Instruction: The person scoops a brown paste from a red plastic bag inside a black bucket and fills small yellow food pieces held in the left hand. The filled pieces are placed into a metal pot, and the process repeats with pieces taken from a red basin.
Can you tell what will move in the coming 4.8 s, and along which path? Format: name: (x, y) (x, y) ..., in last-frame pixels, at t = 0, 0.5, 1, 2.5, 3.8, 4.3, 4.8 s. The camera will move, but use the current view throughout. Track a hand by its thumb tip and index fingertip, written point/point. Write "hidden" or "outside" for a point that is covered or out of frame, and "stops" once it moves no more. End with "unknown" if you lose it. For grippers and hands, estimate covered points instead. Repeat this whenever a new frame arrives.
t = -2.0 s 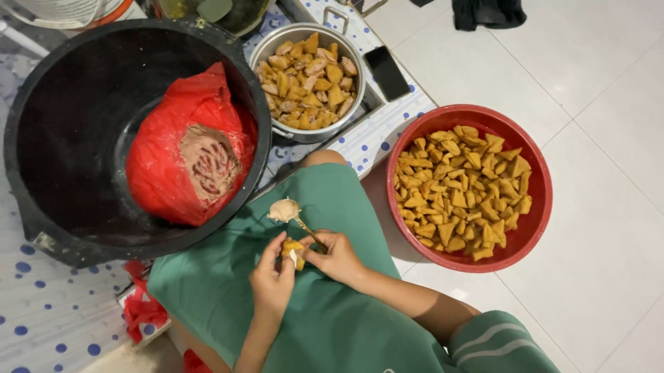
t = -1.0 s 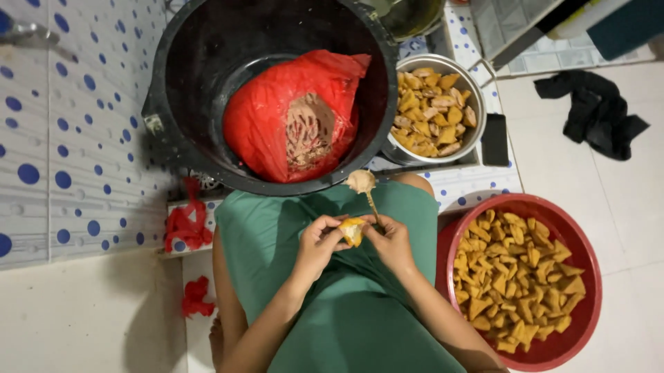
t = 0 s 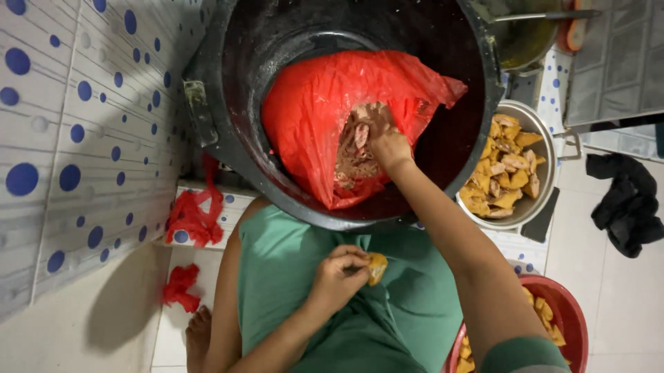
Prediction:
gold metal spoon: hidden hidden hidden (410, 272) (444, 293) (422, 316) (443, 320)
yellow fried tofu piece: (376, 268) (378, 270) (377, 266) (380, 255) (369, 246) (375, 270) (363, 253)
left hand: (369, 271)/(368, 266) (371, 270)/(371, 265) (370, 266)/(371, 260) (379, 262)/(380, 263) (365, 261)/(360, 263) (383, 289)/(380, 272) (365, 264)/(363, 251)
right hand: (379, 139)/(375, 115) (378, 137)/(376, 108) (371, 109)/(365, 121) (416, 305)/(421, 287) (453, 329)/(451, 303) (447, 341)/(429, 347) (477, 351)/(451, 321)

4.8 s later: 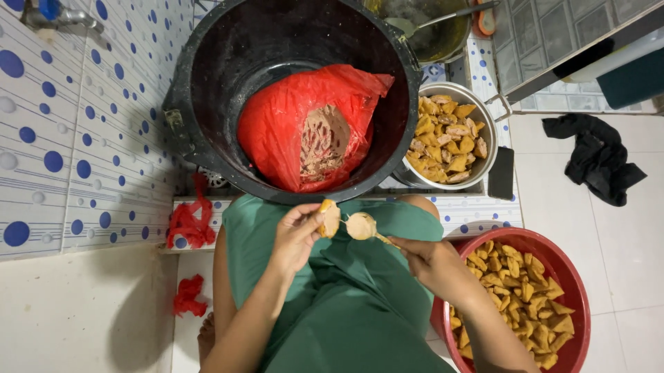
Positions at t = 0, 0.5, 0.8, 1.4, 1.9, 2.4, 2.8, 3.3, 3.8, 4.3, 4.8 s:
gold metal spoon: (380, 237) (382, 216) (376, 222) (398, 209) (503, 143) (538, 215) (519, 292) (491, 264) (504, 273) (466, 239) (406, 238)
yellow fried tofu piece: (328, 219) (340, 244) (345, 245) (369, 242) (477, 156) (457, 175) stops
yellow fried tofu piece: hidden hidden hidden hidden hidden hidden hidden hidden hidden (435, 259) (372, 259)
left hand: (321, 217)/(319, 208) (338, 239)/(340, 231) (340, 235)/(348, 229) (349, 223)/(372, 240) (345, 216)/(354, 220) (341, 219)/(348, 221) (347, 219)/(348, 220) (340, 221)/(344, 220) (347, 222)/(347, 221) (399, 259)/(397, 245) (378, 274)/(373, 244)
right hand: (409, 254)/(388, 238) (402, 243)/(394, 232) (377, 247)/(376, 223) (393, 243)/(396, 230) (484, 156)/(492, 160) (502, 214)/(514, 221) (507, 306)/(507, 297) (468, 273)/(501, 272) (484, 272)/(497, 273) (448, 255)/(451, 257) (376, 268)/(385, 254)

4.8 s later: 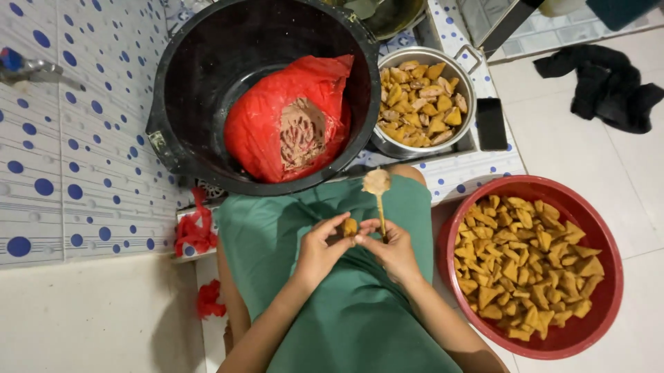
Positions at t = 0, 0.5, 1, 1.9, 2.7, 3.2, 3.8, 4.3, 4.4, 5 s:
gold metal spoon: (380, 202) (370, 207) (365, 206) (332, 188) (309, 107) (319, 119) (310, 138) (338, 203) (340, 206) (350, 225)
yellow fried tofu piece: (350, 228) (352, 241) (350, 236) (328, 223) (320, 210) (315, 209) (308, 201) (317, 207) stops
left hand: (357, 241)/(347, 214) (349, 243)/(348, 226) (342, 235)/(346, 226) (324, 223)/(326, 216) (319, 216)/(317, 207) (315, 215)/(314, 206) (303, 201)/(305, 198) (307, 205)/(310, 203) (307, 206)/(310, 205) (303, 211)/(312, 208)
right hand: (355, 237)/(363, 222) (353, 239)/(356, 230) (362, 235)/(360, 227) (329, 215)/(334, 209) (324, 118)/(321, 110) (334, 131)/(336, 123) (327, 143)/(324, 148) (357, 224)/(344, 208) (362, 228)/(346, 211) (376, 243)/(356, 230)

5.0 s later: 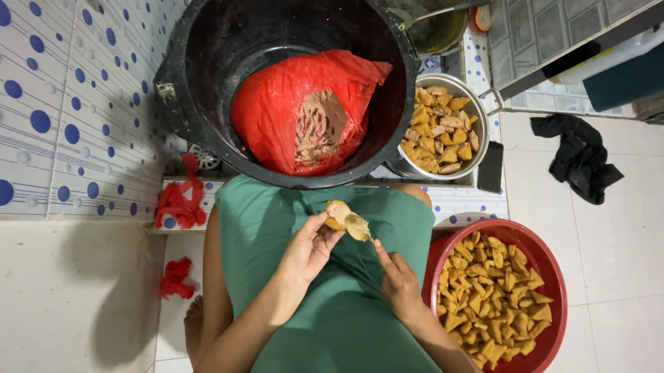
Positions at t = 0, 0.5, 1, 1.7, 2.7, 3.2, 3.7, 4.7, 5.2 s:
gold metal spoon: (369, 238) (376, 238) (374, 257) (379, 229) (371, 240) (373, 244) (382, 229) (424, 184) (510, 111)
yellow fried tofu piece: (336, 216) (337, 217) (341, 233) (344, 243) (322, 213) (341, 243) (337, 255) (398, 211) (480, 122)
left hand: (324, 213)/(331, 212) (329, 219)/(328, 208) (338, 231)/(336, 220) (340, 237)/(342, 230) (312, 213)/(316, 207) (339, 234)/(344, 227) (339, 247)/(344, 243) (352, 210)/(361, 221) (344, 200)/(344, 204)
right hand: (390, 262)/(378, 245) (393, 256)/(381, 242) (399, 272)/(379, 262) (393, 248)/(383, 235) (391, 262)/(383, 249) (395, 260)/(380, 246) (400, 250)/(386, 236) (416, 212)/(417, 199) (492, 125)/(494, 128)

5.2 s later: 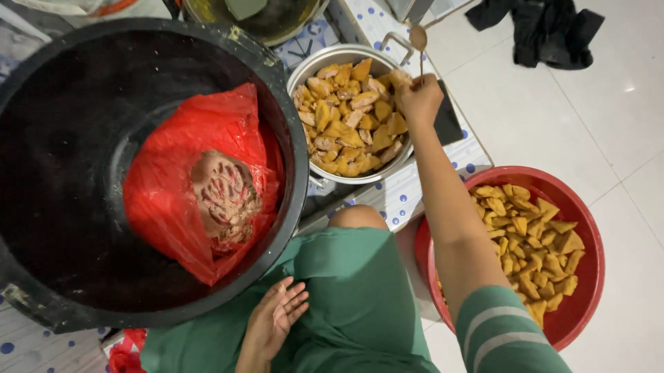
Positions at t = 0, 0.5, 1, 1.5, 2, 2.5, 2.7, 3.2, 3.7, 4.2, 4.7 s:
gold metal spoon: (421, 58) (441, 97) (480, 246) (459, 247) (490, 251) (354, 311) (347, 316) (338, 328) (336, 310) (323, 317) (311, 313)
yellow fried tofu piece: hidden hidden hidden hidden (443, 269) (334, 355) (329, 363) (320, 367) (318, 360) (315, 359) (311, 354)
left hand: (282, 289)/(291, 280) (279, 286)/(289, 279) (281, 290)/(285, 280) (281, 296)/(285, 285) (332, 321)/(329, 304) outside/(327, 346) (328, 368)/(321, 343) outside/(320, 365) (309, 361)/(310, 347) (308, 351)/(309, 345) (301, 347)/(303, 345)
right hand: (410, 86)/(415, 88) (416, 124)/(428, 117) (457, 270)/(462, 261) (446, 263)/(449, 258) (448, 266)/(458, 267) (333, 354)/(341, 342) (330, 360)/(337, 349) outside/(332, 351) (328, 351)/(328, 340) (316, 349)/(314, 343) (313, 341)/(311, 342)

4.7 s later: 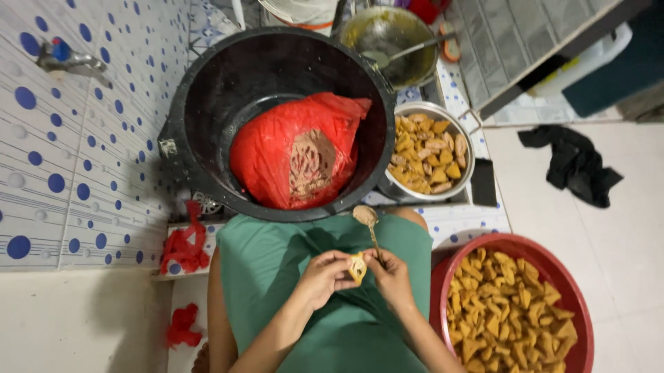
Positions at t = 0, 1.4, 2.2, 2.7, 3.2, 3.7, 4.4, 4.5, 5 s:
gold metal spoon: (372, 234) hidden hidden (332, 164) (354, 234) (356, 255) (373, 267) (367, 271) (378, 283)
yellow fried tofu piece: (357, 267) (330, 239) (329, 236) (320, 226) (331, 232) (334, 246) (330, 245) (334, 251) (331, 251)
left hand: (352, 259)/(352, 261) (329, 239)/(328, 239) (327, 236)/(327, 234) (314, 226)/(316, 224) (322, 230)/(322, 232) (323, 245)/(329, 241) (320, 245)/(321, 239) (328, 252)/(328, 244) (325, 252)/(324, 245)
right hand: (365, 255)/(362, 257) (331, 152)/(323, 135) (328, 146)/(301, 130) (351, 163)/(338, 165) (367, 262)/(361, 242) (373, 282)/(366, 265) (393, 285)/(380, 272) (387, 287)/(373, 273) (399, 298)/(405, 320)

